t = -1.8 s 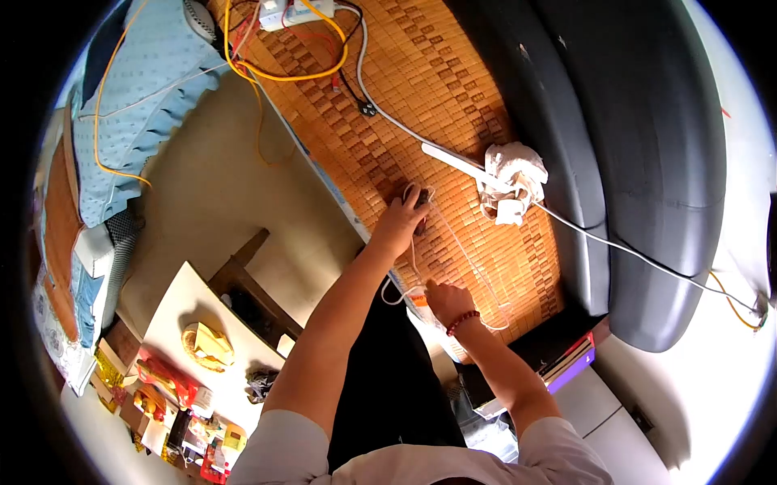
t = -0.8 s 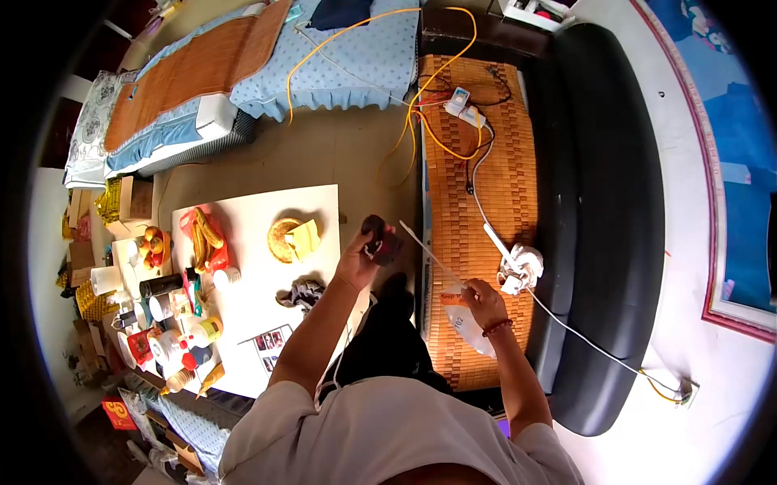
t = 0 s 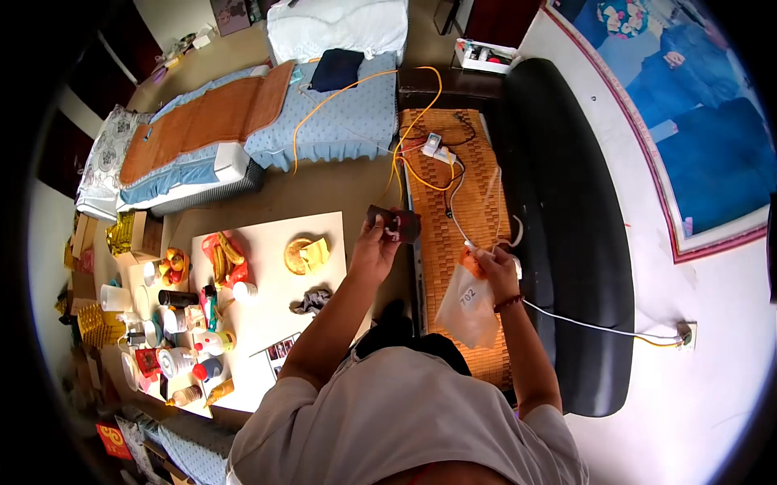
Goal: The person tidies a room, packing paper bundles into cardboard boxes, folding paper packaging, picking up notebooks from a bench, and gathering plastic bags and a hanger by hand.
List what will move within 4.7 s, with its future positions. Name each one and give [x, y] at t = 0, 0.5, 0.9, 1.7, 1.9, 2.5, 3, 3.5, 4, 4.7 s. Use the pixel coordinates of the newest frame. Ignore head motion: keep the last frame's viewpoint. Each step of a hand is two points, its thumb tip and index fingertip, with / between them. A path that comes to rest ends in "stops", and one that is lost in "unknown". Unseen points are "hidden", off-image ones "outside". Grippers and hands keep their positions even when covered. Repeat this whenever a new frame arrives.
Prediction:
small dark red and black object: [395, 224] [438, 232] [441, 231] [415, 269] [429, 299] [372, 255] [290, 219] [266, 212] [265, 161] [224, 151]
white wire hanger: [495, 224] [483, 228] [494, 230] [438, 226] [423, 257] [355, 233] [274, 194] [241, 208] [251, 157] [212, 151]
clear plastic bag with orange label: [469, 301] [463, 312] [475, 313] [484, 317] [481, 331] [486, 307] [459, 231] [414, 165] [422, 124] [318, 108]
left hand: [378, 216]/[384, 213] [426, 222]/[426, 215] [408, 212]/[413, 210] [417, 252]/[421, 243] [443, 267]/[447, 269] [360, 226]/[372, 231] [274, 194]/[286, 189] [248, 200]/[256, 194] [245, 151]/[252, 151] [210, 148]/[215, 150]
right hand: [480, 251]/[479, 256] [464, 253]/[462, 251] [480, 252]/[478, 250] [464, 268]/[471, 260] [459, 286]/[466, 275] [504, 262]/[502, 262] [467, 221]/[470, 214] [416, 141]/[419, 142] [416, 100]/[417, 102] [307, 97]/[309, 97]

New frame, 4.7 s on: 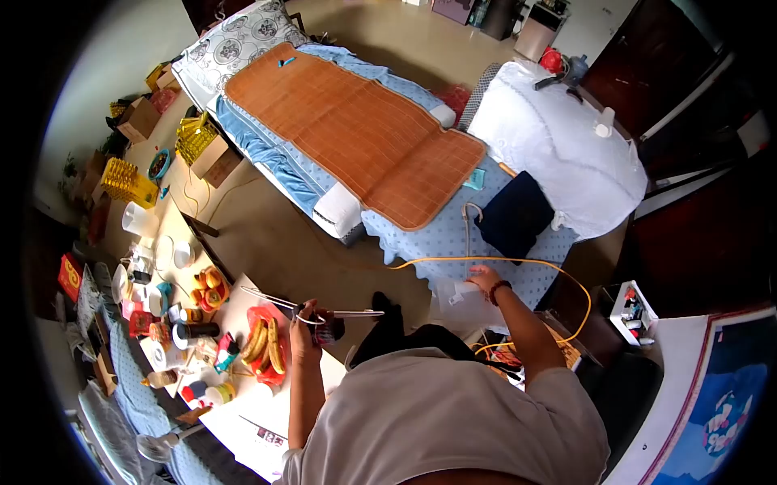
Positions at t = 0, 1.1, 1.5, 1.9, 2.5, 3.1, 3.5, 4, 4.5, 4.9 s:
small dark red and black object: [325, 329] [328, 251] [328, 247] [320, 255] [323, 238] [313, 232] [325, 223] [342, 220] [356, 216] [373, 200]
white wire hanger: [310, 308] [314, 239] [308, 233] [299, 243] [306, 222] [303, 216] [315, 207] [336, 206] [351, 200] [366, 180]
clear plastic bag with orange label: [466, 306] [425, 218] [334, 84] [390, 168] [433, 195] [465, 206] [493, 215] [450, 201] [451, 185] [431, 194]
brown woven bamboo mat: [352, 131] [352, 137] [326, 96] [314, 93] stops
teal face mask packet: [475, 178] [475, 178] [475, 178] [475, 178] [475, 178] [475, 178] [475, 178] [475, 178] [472, 174] [414, 163]
left hand: [309, 307]/[314, 304] [313, 238]/[312, 241] [306, 233]/[310, 237] [298, 242]/[303, 246] [303, 221]/[308, 224] [299, 211]/[301, 216] [310, 201]/[314, 207] [332, 199]/[333, 208] [346, 197]/[347, 203] [367, 178]/[370, 191]
right hand: [467, 282]/[469, 272] [432, 201]/[437, 207] [353, 61]/[351, 68] [389, 140]/[392, 157] [441, 189]/[440, 191] [468, 196]/[469, 194] [498, 202]/[495, 207] [460, 188]/[462, 199] [464, 178]/[469, 185] [421, 179]/[421, 174]

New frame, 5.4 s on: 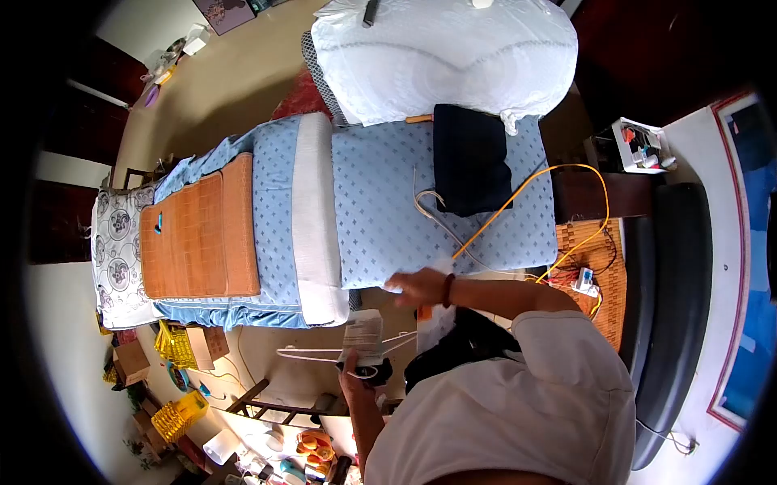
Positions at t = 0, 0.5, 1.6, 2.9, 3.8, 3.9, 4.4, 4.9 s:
small dark red and black object: [373, 372] [371, 378] [404, 299] [382, 325] [375, 413] [376, 431] outside outside
white wire hanger: [348, 354] [352, 371] [386, 280] [366, 318] [345, 435] [347, 450] outside outside
clear plastic bag with orange label: [435, 313] [480, 208] [486, 153] [465, 160] [389, 190] [382, 205] [353, 279] [312, 277]
teal face mask packet: [363, 336] [360, 349] [395, 268] [359, 296] [340, 408] [341, 427] [342, 483] [310, 483]
dark navy pillow: [471, 160] [470, 156] [423, 194] stops
crumpled white tissue: [511, 124] [511, 124] [509, 121] [465, 139] [380, 205] [369, 214] [318, 259] [294, 261]
left hand: [353, 354]/[356, 348] [344, 359]/[358, 358] [378, 276]/[391, 288] [353, 310]/[352, 310] [339, 423]/[343, 414] [340, 440]/[343, 429] outside/[347, 481] outside/[317, 480]
right hand: [400, 302]/[391, 287] [490, 187]/[503, 183] [497, 127]/[508, 114] [460, 135]/[467, 149] [372, 169]/[370, 182] [362, 186]/[363, 197] [317, 274]/[320, 266] [293, 273]/[301, 263]

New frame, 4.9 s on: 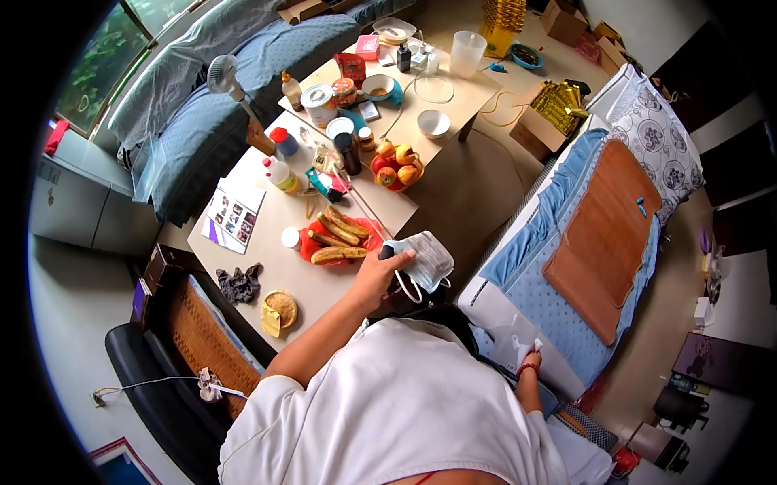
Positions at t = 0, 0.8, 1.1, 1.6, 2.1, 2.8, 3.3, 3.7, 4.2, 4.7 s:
small dark red and black object: [395, 274] [455, 120] [461, 64] [518, 30] [535, 19] outside outside outside outside outside
white wire hanger: [388, 240] [446, 92] [462, 38] [514, 15] [532, 8] outside outside outside outside outside
clear plastic bag with orange label: [516, 343] [555, 235] [564, 188] [597, 173] [604, 104] [574, 47] [559, 21] [556, 15] [547, 8] outside
teal face mask packet: [425, 259] [471, 101] [481, 54] [528, 30] [540, 18] outside outside outside outside outside
crumpled white tissue: [537, 344] [582, 224] [588, 180] [614, 176] hidden hidden hidden hidden hidden outside
left hand: [413, 253]/[413, 253] [461, 92]/[456, 95] [470, 44]/[465, 49] [523, 23]/[519, 27] [536, 9]/[530, 11] outside outside outside stops
right hand: [533, 340]/[530, 344] [580, 218]/[571, 225] [586, 173]/[580, 183] [602, 160]/[596, 164] [611, 101]/[603, 99] [582, 47]/[577, 44] [565, 19]/[560, 18] [560, 12]/[554, 11] [555, 3]/[549, 4] outside

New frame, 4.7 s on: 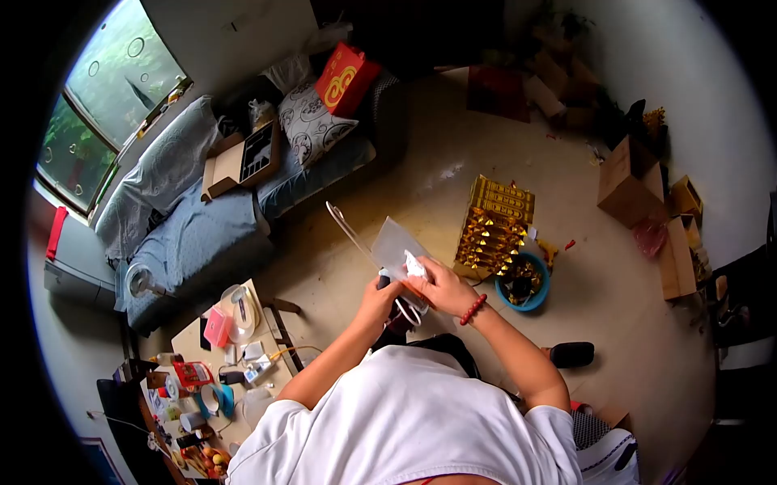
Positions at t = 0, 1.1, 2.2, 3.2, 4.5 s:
small dark red and black object: [396, 309] [329, 118] [345, 53] [372, 26] [366, 10]
white wire hanger: [371, 257] [320, 96] [341, 48] [359, 21] [355, 11]
clear plastic bag with orange label: [406, 258] [342, 93] [357, 42] [363, 19] [345, 16]
teal face mask packet: [410, 276] [346, 94] [353, 41] [365, 20] [346, 15]
crumpled white tissue: [415, 266] [345, 92] [418, 28] [446, 26] hidden
left hand: [402, 283]/[407, 280] [337, 104]/[335, 101] [346, 45]/[343, 48] [363, 19]/[358, 23] [353, 8]/[351, 14]
right hand: [411, 278]/[414, 265] [341, 97]/[338, 93] [413, 30]/[414, 27] [446, 24]/[446, 27] [333, 34]/[330, 35]

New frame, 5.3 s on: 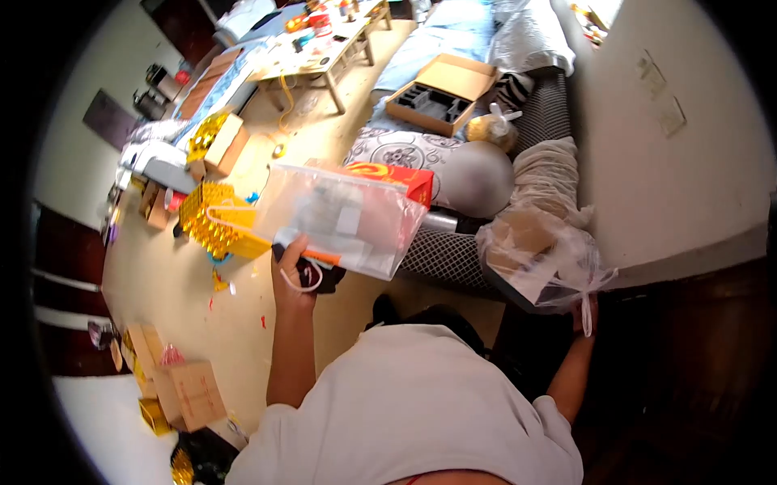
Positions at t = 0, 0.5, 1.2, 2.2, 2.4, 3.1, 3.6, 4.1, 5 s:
small dark red and black object: [318, 275] [316, 267] [307, 278] [180, 323] [174, 331] [159, 355] [112, 325] [95, 298] [84, 279]
white wire hanger: [287, 239] [280, 236] [273, 240] [163, 311] [161, 320] [153, 362] [107, 327] [92, 300] [81, 277]
clear plastic bag with orange label: [339, 221] [325, 217] [327, 231] [195, 235] [187, 223] [127, 259] [111, 266] [98, 263] [82, 270]
teal face mask packet: [325, 216] [315, 213] [318, 227] [197, 261] [189, 246] [131, 275] [115, 281] [101, 275] [81, 269]
left hand: [305, 239]/[297, 226] [300, 236]/[285, 226] [298, 243]/[286, 230] [164, 307]/[171, 304] [161, 322]/[164, 318] [151, 361]/[151, 364] [108, 323]/[109, 323] [91, 295]/[93, 293] [82, 274]/[83, 275]
right hand: [584, 293]/[578, 286] [568, 300]/[564, 297] [527, 215]/[522, 204] [203, 236]/[204, 234] [193, 223]/[197, 223] [130, 254]/[131, 253] [111, 267]/[114, 265] [99, 262]/[101, 262] [87, 256]/[88, 257]

